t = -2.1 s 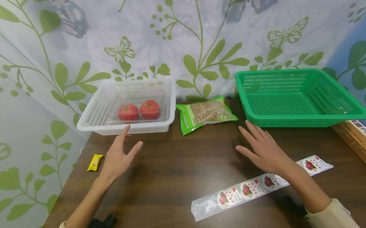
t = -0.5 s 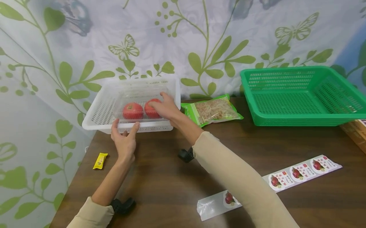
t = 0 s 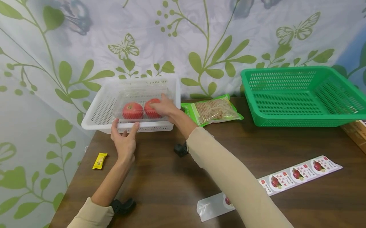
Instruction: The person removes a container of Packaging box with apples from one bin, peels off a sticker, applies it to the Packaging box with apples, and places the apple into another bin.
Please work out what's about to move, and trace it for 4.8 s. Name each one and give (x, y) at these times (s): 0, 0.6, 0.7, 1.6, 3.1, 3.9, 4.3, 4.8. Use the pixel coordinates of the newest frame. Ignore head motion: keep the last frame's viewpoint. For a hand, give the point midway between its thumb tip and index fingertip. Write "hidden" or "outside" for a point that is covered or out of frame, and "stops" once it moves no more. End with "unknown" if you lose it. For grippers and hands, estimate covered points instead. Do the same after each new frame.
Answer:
clear plastic box with two apples: (142, 105) (140, 106) (139, 106) (140, 105) (154, 96) (209, 115) (231, 133) (233, 145)
right hand: (158, 98) (154, 98) (153, 99) (154, 97) (181, 87) (247, 109) (270, 129) (269, 142)

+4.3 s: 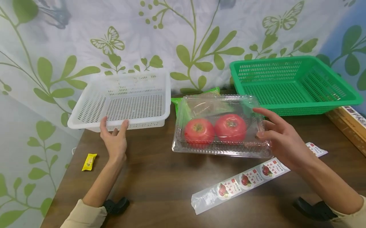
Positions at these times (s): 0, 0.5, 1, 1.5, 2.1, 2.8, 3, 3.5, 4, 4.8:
clear plastic box with two apples: (220, 125) (223, 137) (221, 138) stops
right hand: (259, 120) (258, 133) (252, 133) (250, 133) (257, 136) (253, 156) (241, 169) (219, 188) (218, 192) (217, 187)

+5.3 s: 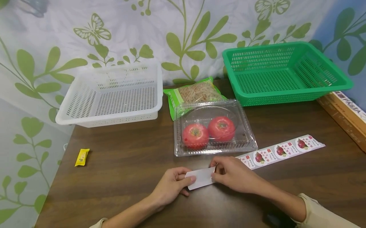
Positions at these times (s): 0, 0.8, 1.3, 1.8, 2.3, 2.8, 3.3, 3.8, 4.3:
strip of apple stickers on backing paper: (254, 160) (256, 162) (258, 165) (257, 165) (261, 162) (250, 170) stops
single apple label sticker: hidden (217, 174) (214, 177) (218, 176) (227, 173) (231, 160) (220, 129) (210, 124) (211, 123)
left hand: (199, 177) (197, 177) (197, 179) (196, 179) (195, 180) (193, 178) (185, 167) (178, 132) (187, 131)
right hand: (214, 175) (213, 171) (215, 181) (219, 178) (228, 175) (236, 159) (226, 122) (216, 117) (215, 120)

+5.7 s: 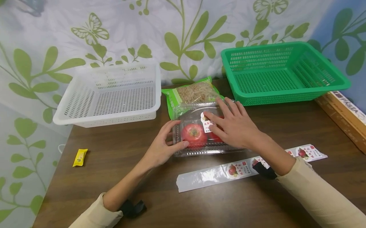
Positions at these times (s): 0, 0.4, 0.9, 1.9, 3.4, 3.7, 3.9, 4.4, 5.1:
right hand: (210, 120) (214, 118) (216, 122) (211, 119) (221, 121) (263, 100) (290, 93) (302, 86) (298, 81)

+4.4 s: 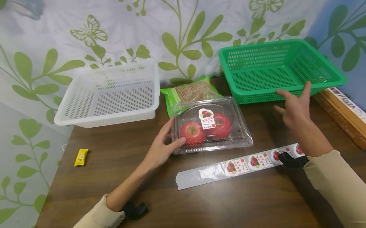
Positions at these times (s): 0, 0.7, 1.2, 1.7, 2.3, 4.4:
clear plastic box with two apples: (210, 125) (210, 125) (205, 127) (211, 115) (252, 66) hidden
single apple label sticker: (207, 118) (207, 119) (201, 121) (203, 108) (244, 57) hidden
green plastic basket: (278, 71) (278, 71) (278, 71) (278, 74) (282, 78) (280, 74)
left hand: (181, 127) (181, 128) (173, 131) (171, 123) (215, 73) unknown

